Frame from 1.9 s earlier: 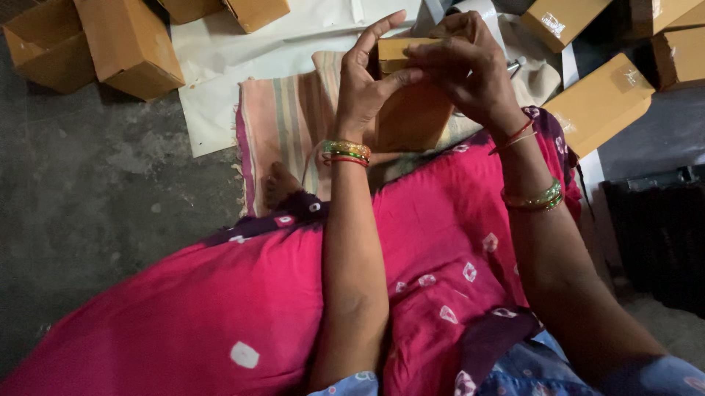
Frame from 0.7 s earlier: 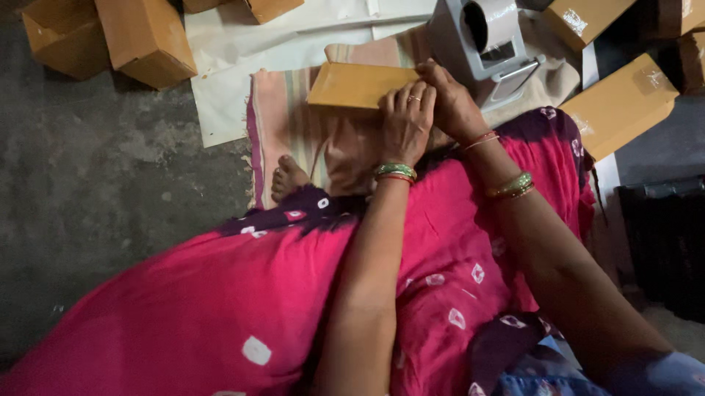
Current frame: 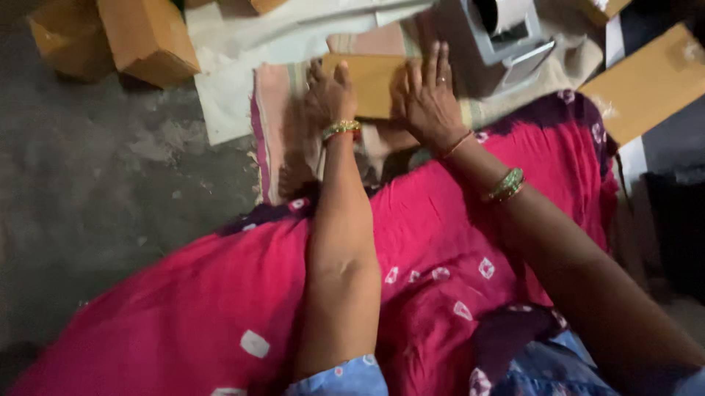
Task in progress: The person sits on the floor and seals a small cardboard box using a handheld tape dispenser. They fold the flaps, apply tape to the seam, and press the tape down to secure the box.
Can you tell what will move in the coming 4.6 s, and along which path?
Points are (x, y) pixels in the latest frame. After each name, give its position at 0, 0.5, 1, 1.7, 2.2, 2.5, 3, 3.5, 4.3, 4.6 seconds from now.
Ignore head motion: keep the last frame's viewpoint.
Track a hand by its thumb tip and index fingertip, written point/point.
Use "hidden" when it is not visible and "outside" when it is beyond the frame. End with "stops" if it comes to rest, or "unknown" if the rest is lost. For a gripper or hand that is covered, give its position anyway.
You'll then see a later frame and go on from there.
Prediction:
left hand: (342, 54)/(305, 49) (347, 68)/(322, 79) (348, 66)/(320, 69) (368, 52)/(321, 30) (386, 65)/(352, 33) (324, 62)/(295, 75) (331, 88)/(321, 75) (332, 88)/(331, 91) (328, 89)/(330, 95) (319, 81)/(313, 88)
right hand: (393, 89)/(414, 54) (373, 70)/(395, 24) (371, 104)/(396, 51) (377, 97)/(394, 52) (387, 91)/(402, 49) (412, 79)/(437, 40) (420, 76)/(437, 40) (420, 79)/(446, 44) (411, 81)/(431, 51) (407, 105)/(421, 52)

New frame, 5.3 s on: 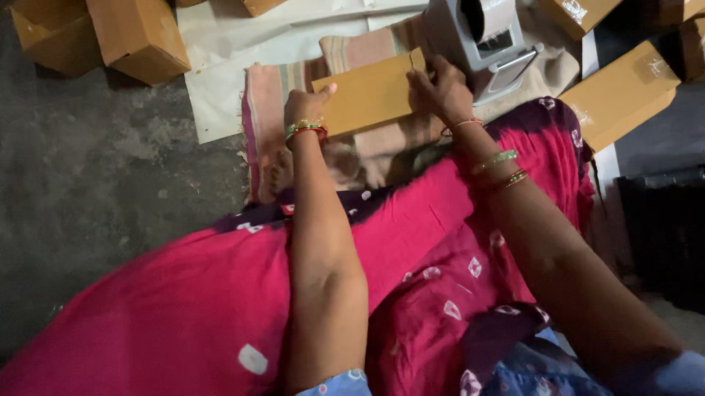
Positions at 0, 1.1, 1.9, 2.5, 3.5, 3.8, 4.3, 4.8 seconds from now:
flat brown cardboard box: (370, 93) (371, 97) (371, 99) (379, 103) (375, 101) (370, 94) (463, 14) hidden
left hand: (335, 87)/(313, 106) (339, 89)/(318, 108) (368, 85)/(307, 88) (334, 75)/(334, 108) (326, 71)/(327, 106) (317, 62)/(318, 103) (319, 18)/(355, 37) (369, 53)/(371, 76)
right hand: (410, 75)/(424, 64) (401, 65)/(420, 47) (392, 55)/(399, 38) (389, 51)/(401, 39) (386, 66)/(406, 45) (406, 78)/(429, 46) (554, 18)/outside (615, 84)/(698, 80)

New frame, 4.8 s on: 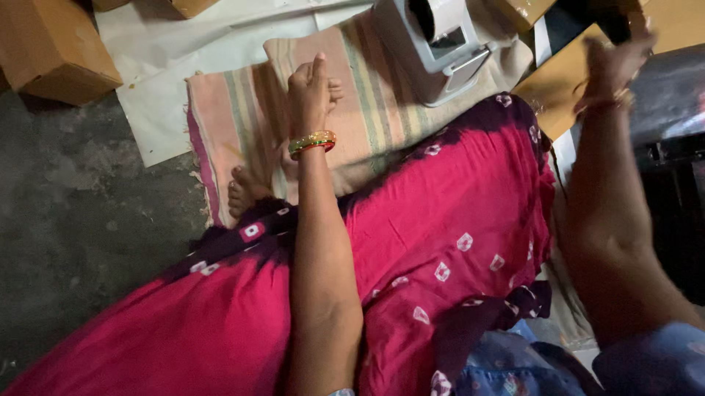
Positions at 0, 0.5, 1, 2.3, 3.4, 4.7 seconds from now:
flat brown cardboard box: (562, 86) (600, 53) (375, 76) (319, 97) (359, 90) (358, 93)
left hand: (318, 54)/(325, 76) (319, 59)/(323, 67) (284, 55)/(317, 34) (332, 66)/(316, 45) (373, 89)/(356, 55) (374, 76)/(363, 51)
right hand: (569, 66)/(646, 58) (624, 39)/(613, 50) (411, 44)/outside (363, 118)/(350, 88) (379, 125)/(365, 76) (374, 125)/(373, 60)

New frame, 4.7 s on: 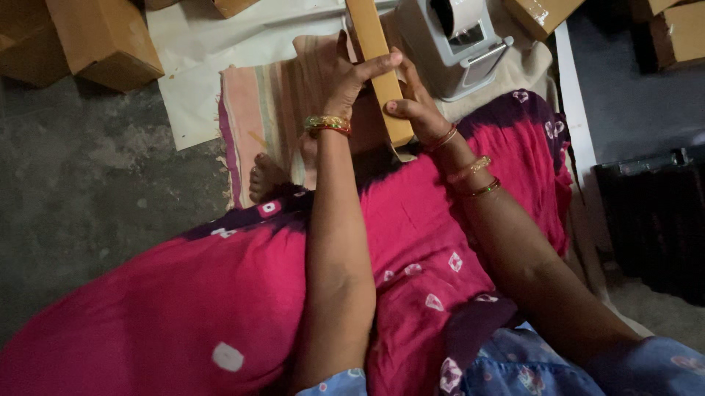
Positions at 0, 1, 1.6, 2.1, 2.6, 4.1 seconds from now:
left hand: (392, 61)/(383, 40) (386, 53)/(379, 44) (403, 79)/(390, 47) (392, 61)/(383, 48) (381, 52)/(366, 42) (398, 65)/(392, 58)

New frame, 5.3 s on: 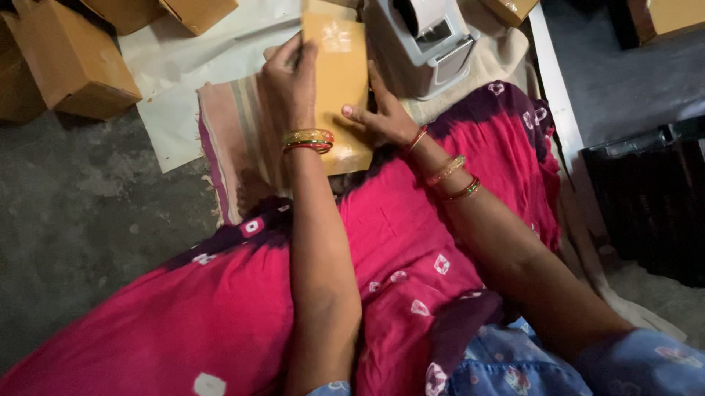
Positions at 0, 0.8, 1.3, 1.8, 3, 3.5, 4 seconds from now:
flat brown cardboard box: (336, 90) (360, 90) (344, 81) (329, 90) (337, 73) (343, 68) (341, 79)
left hand: (308, 48)/(302, 38) (373, 72)/(348, 44) (353, 49)/(322, 35) (319, 39)/(272, 33) (344, 49)/(307, 45) (290, 36)/(309, 49) (320, 48)/(303, 29)
right hand: (349, 107)/(368, 59) (366, 105)/(365, 52) (353, 124)/(363, 53) (348, 140)/(350, 60) (364, 94)/(355, 58) (369, 77)/(375, 37) (362, 86)/(357, 52)

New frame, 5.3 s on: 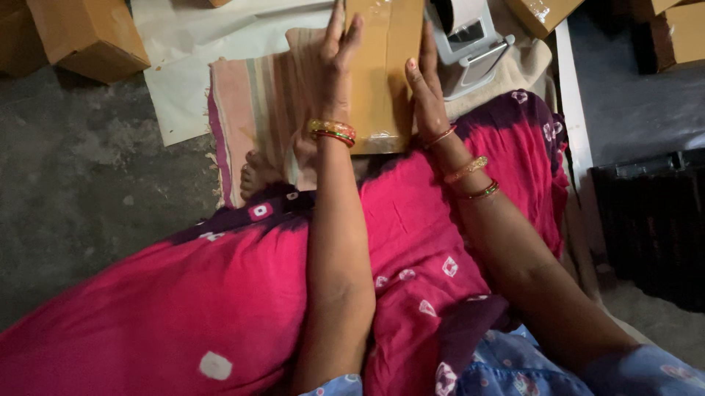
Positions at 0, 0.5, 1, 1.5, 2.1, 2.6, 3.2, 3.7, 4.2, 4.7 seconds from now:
flat brown cardboard box: (381, 73) (380, 66) (356, 5) (360, 43) (361, 46) (364, 57) (367, 61) (364, 69) (365, 64) (367, 61)
left hand: (357, 24)/outside (348, 14)/outside outside outside outside outside (356, 4)/(346, 1) (370, 9)/outside (360, 6)/outside (361, 5)/outside
right hand: (408, 62)/(431, 24) (406, 55)/(415, 25) outside outside (381, 1)/outside outside (384, 2)/outside (385, 2)/outside (477, 13)/(490, 10) (486, 36)/(490, 34)

